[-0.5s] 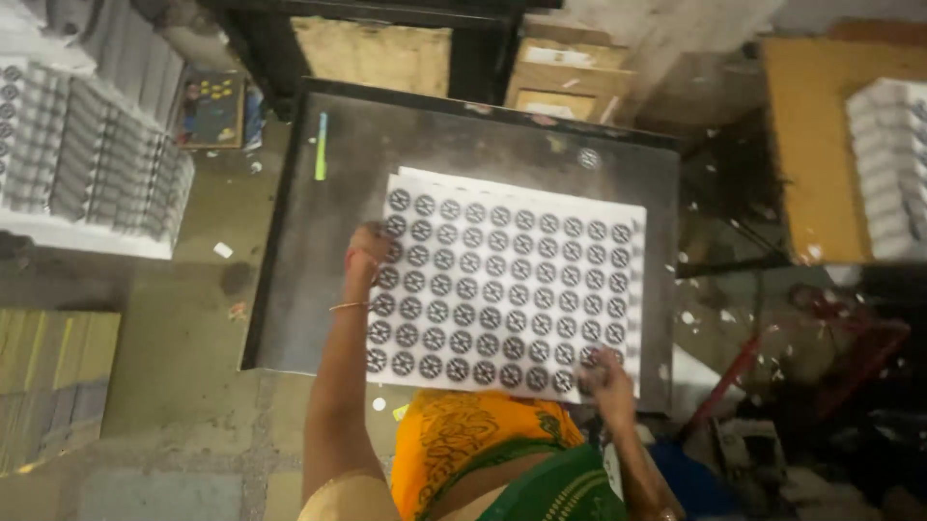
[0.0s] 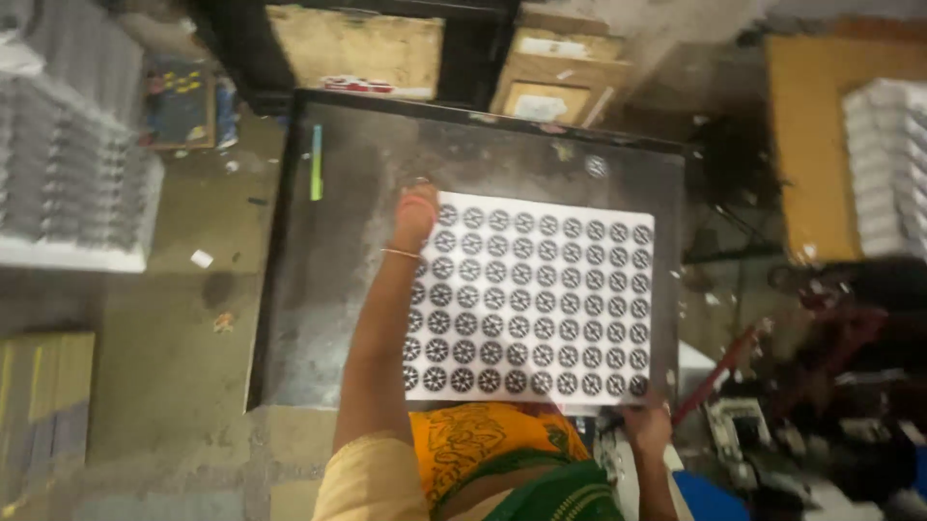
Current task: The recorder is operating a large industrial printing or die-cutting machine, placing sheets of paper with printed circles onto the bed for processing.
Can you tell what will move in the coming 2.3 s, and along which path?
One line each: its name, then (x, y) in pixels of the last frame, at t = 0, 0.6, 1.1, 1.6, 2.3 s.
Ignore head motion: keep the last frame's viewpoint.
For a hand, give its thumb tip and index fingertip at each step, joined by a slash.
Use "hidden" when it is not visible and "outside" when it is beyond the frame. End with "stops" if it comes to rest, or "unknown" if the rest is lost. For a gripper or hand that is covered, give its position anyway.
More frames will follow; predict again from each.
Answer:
white sheet printed with black circles: (524, 300) (505, 301) (505, 301) (505, 301) hidden
white sheet printed with black circles: hidden hidden outside (632, 313) (543, 314)
left hand: (423, 197)/(422, 189) (595, 356)/(602, 339) (733, 470)/(742, 452) (496, 279)/(492, 277) (419, 226)/(419, 199)
right hand: (619, 406)/(649, 378) outside (880, 514)/outside (708, 416)/(713, 395) (653, 432)/(694, 394)

